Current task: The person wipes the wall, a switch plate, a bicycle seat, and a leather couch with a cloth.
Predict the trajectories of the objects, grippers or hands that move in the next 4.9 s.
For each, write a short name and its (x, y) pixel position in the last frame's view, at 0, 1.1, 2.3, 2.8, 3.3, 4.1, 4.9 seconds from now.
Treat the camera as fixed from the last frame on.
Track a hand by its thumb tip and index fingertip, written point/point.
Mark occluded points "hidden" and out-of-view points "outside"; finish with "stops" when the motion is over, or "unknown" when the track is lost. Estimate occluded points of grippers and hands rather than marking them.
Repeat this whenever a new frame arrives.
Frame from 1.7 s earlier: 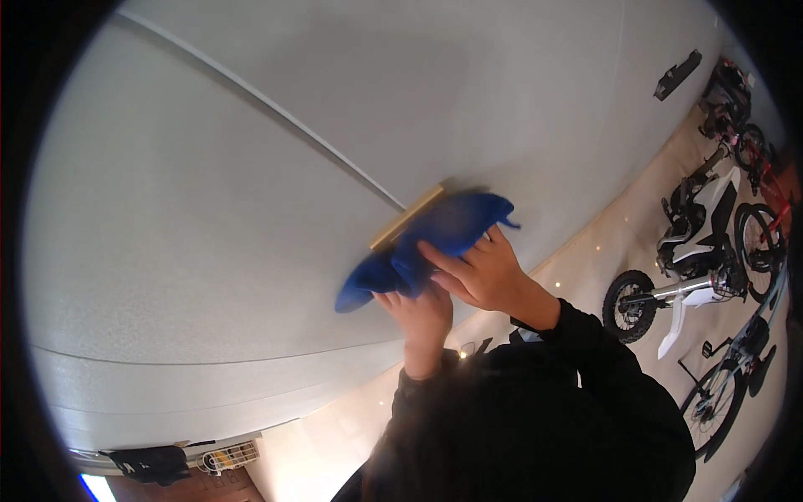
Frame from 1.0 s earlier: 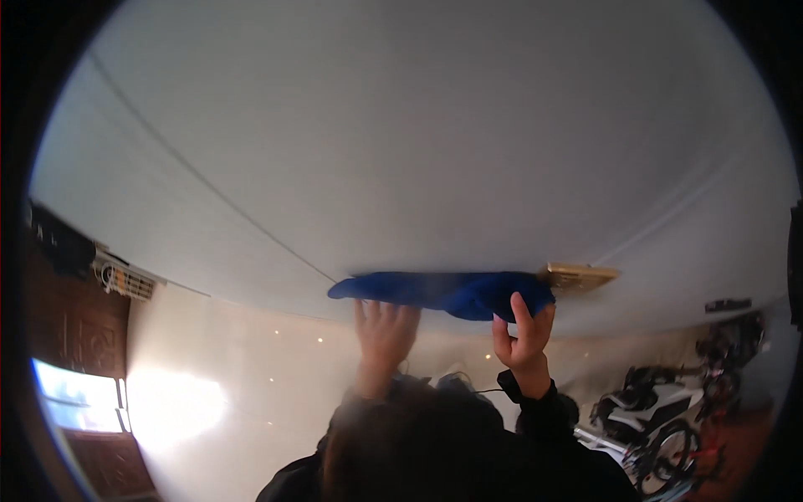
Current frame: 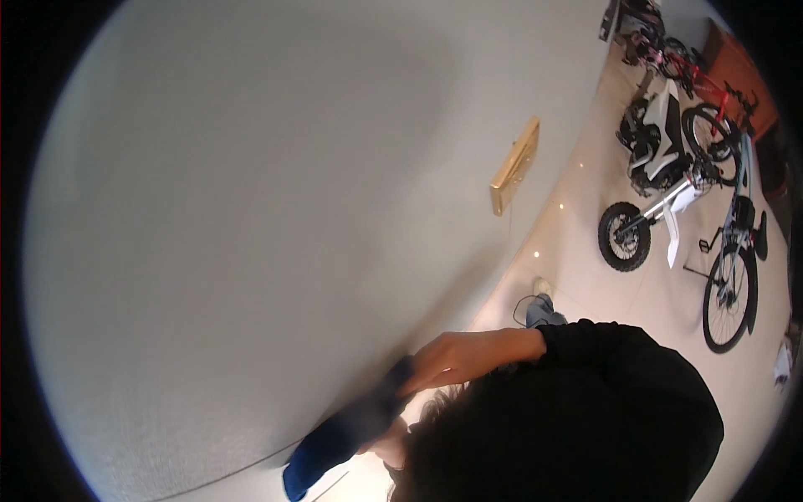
blue cleaning cloth: (345, 429) (508, 238) (384, 400) (419, 346) (395, 359) (368, 456) outside
left hand: (371, 400)/(342, 429) (500, 261)/(496, 253) (397, 409)/(375, 412) (426, 372)/(410, 372) (415, 382)/(406, 376) (413, 441)/(387, 436) outside
right hand: (424, 391)/(402, 395) (559, 195)/(547, 190) (421, 392)/(380, 412) (476, 303)/(449, 315) (413, 340)/(376, 330) (348, 484)/(311, 501) outside

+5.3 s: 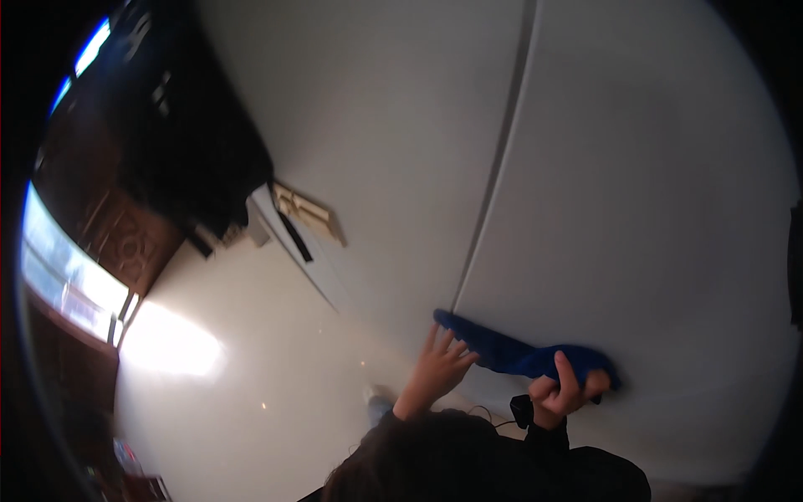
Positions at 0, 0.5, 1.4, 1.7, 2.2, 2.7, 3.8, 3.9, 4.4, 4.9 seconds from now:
blue cleaning cloth: (523, 358) (490, 334) (543, 333) (585, 367) (610, 390) (659, 450) (697, 493) outside hidden hidden
left hand: (468, 359)/(476, 351) (420, 322)/(425, 317) (540, 345)/(570, 315) (585, 376)/(616, 350) (611, 392)/(645, 371) (655, 451)/(689, 432) unknown
right hand: (557, 373)/(558, 354) (520, 362)/(531, 343) (507, 401)/(543, 378) (538, 421)/(572, 398) (554, 435)/(589, 418) (598, 494)/(638, 475) outside outside unknown

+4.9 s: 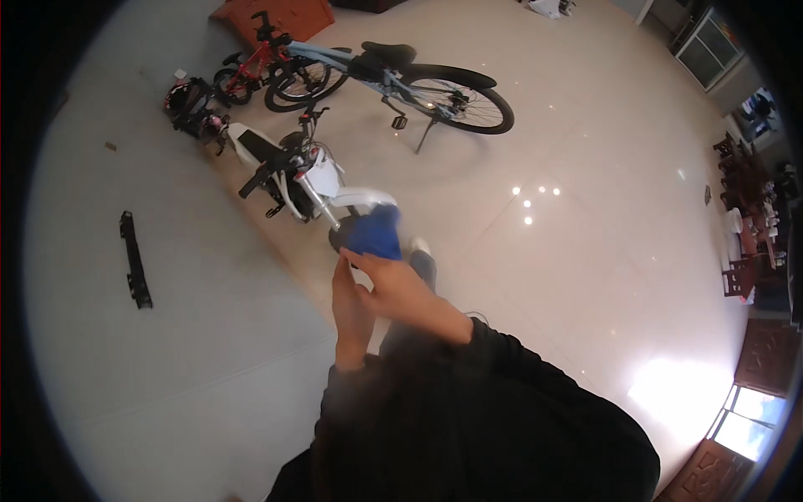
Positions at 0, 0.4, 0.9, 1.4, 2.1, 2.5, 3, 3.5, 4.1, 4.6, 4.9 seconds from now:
blue cleaning cloth: (373, 235) (406, 169) (439, 109) (411, 53) (385, 58) (388, 71) (386, 66) (385, 60) (399, 67) (368, 63) (371, 61)
left hand: (365, 278)/(345, 254) (406, 185)/(393, 181) (419, 123)/(425, 115) (395, 68)/(393, 70) (370, 51)/(368, 49) (391, 60)/(385, 67) (386, 58)/(384, 62) (381, 57)/(380, 52) (398, 71)/(390, 77) (368, 66)/(373, 74) (369, 59)/(366, 68)
right hand: (360, 286)/(349, 253) (411, 148)/(406, 138) (459, 92)/(457, 91) (431, 30)/(428, 33) (401, 54)/(409, 52) (393, 61)/(398, 61) (394, 60)/(396, 62) (390, 58)/(392, 60) (413, 69)/(408, 59) (377, 63)/(372, 53) (383, 65)/(379, 57)

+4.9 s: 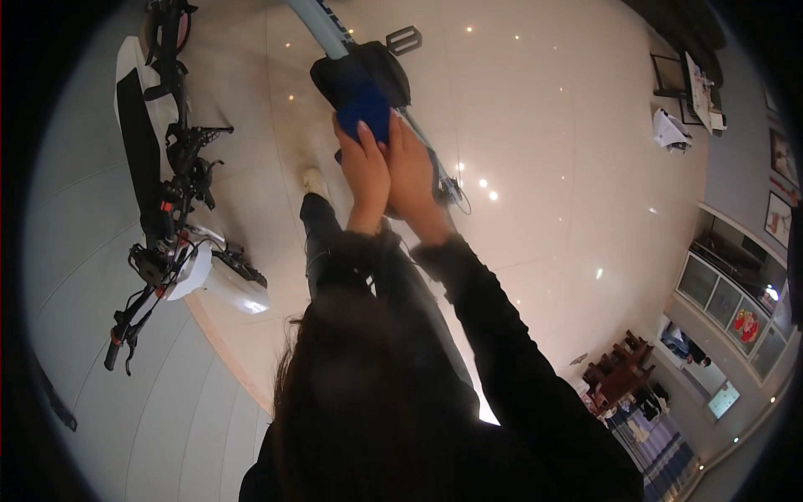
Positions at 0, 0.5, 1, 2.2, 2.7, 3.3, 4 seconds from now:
blue cleaning cloth: (365, 113) (391, 180) (378, 137) (390, 169) (381, 158) (392, 189) (350, 283)
left hand: (354, 125)/(341, 117) (380, 174)/(347, 153) (375, 88)/(364, 72) (361, 179)/(356, 167) (360, 156)/(362, 157) (365, 219)/(361, 213) (358, 284)/(343, 275)
right hand: (376, 149)/(392, 114) (412, 186)/(425, 161) (392, 126)/(394, 119) (394, 201)/(399, 169) (382, 166)/(399, 129) (395, 209)/(434, 187) (363, 287)/(366, 270)

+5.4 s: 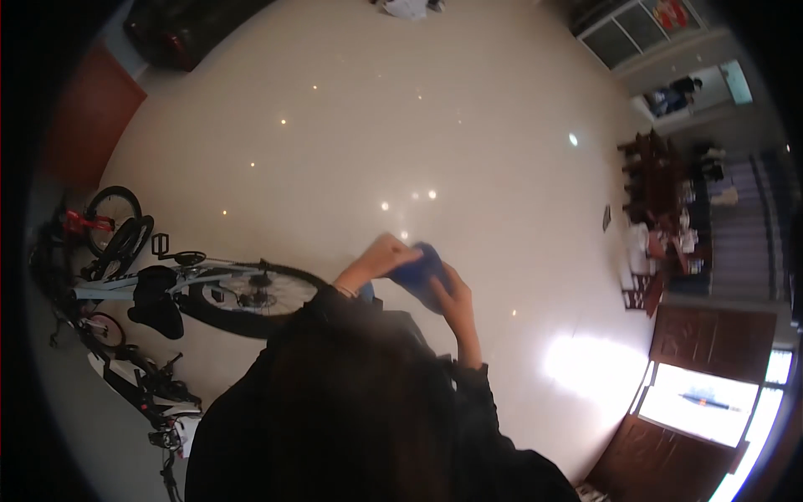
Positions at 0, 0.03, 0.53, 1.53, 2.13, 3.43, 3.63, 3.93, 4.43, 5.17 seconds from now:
blue cleaning cloth: (419, 274) (424, 270) (390, 137) outside outside outside outside outside (161, 3) (167, 25)
left hand: (417, 254)/(404, 268) (421, 251)/(403, 264) (378, 138)/(374, 141) outside outside outside outside outside (170, 0)/(166, 1) (173, 23)/(166, 27)
right hand: (432, 277)/(440, 258) (435, 268)/(443, 250) (408, 136)/(406, 123) outside outside outside outside outside (157, 0)/(155, 5) (168, 24)/(163, 27)

